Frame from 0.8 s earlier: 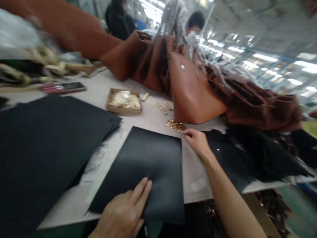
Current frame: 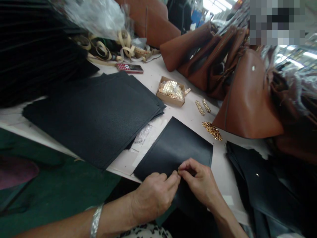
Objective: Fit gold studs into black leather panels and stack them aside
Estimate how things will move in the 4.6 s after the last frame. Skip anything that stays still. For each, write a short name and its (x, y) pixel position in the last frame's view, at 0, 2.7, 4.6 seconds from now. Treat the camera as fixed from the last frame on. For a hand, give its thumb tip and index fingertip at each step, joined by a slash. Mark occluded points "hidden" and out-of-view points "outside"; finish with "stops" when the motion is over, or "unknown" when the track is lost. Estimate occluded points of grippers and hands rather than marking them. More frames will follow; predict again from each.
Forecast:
black leather panel: (178, 159) (263, 183) (263, 183)
black leather panel: (97, 116) (97, 116) (144, 171)
gold stud: (178, 173) (259, 178) (259, 178)
left hand: (172, 192)/(181, 177) (158, 178)/(175, 157) (126, 185)/(125, 186)

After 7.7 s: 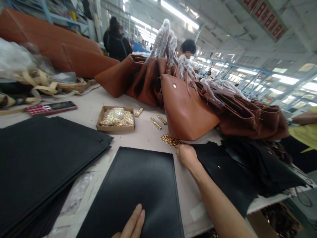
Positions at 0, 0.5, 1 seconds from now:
right hand: (178, 148)/(178, 149) (179, 149)/(177, 149) (155, 195)/(154, 191)

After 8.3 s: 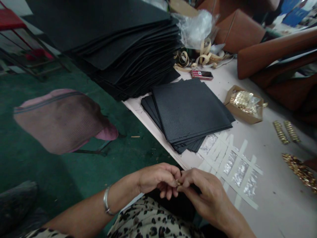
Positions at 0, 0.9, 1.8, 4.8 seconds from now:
black leather panel: (191, 109) (191, 109) (198, 136) (239, 171)
left hand: (176, 188)/(179, 186) (174, 174)/(174, 175) (178, 151)/(176, 159) (215, 201)/(232, 189)
right hand: (183, 184)/(183, 192) (194, 144)/(188, 143) (217, 158)/(211, 155) (312, 188)/(298, 182)

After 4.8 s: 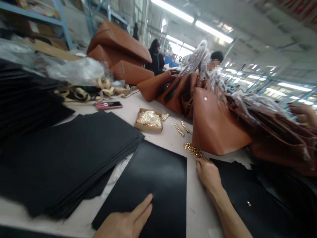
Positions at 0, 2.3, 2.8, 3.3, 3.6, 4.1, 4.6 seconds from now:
black leather panel: (151, 188) (147, 178) (257, 212) (258, 210) stops
black leather panel: (74, 155) (74, 155) (74, 155) (74, 155) (74, 155) (74, 155) (95, 151)
gold stud: hidden (149, 192) (252, 211) (256, 203) stops
right hand: (200, 163)/(196, 163) (178, 176)/(181, 163) (316, 228)/(305, 205) (251, 231)/(245, 218) outside (129, 224)/(119, 229) (104, 157)/(91, 158)

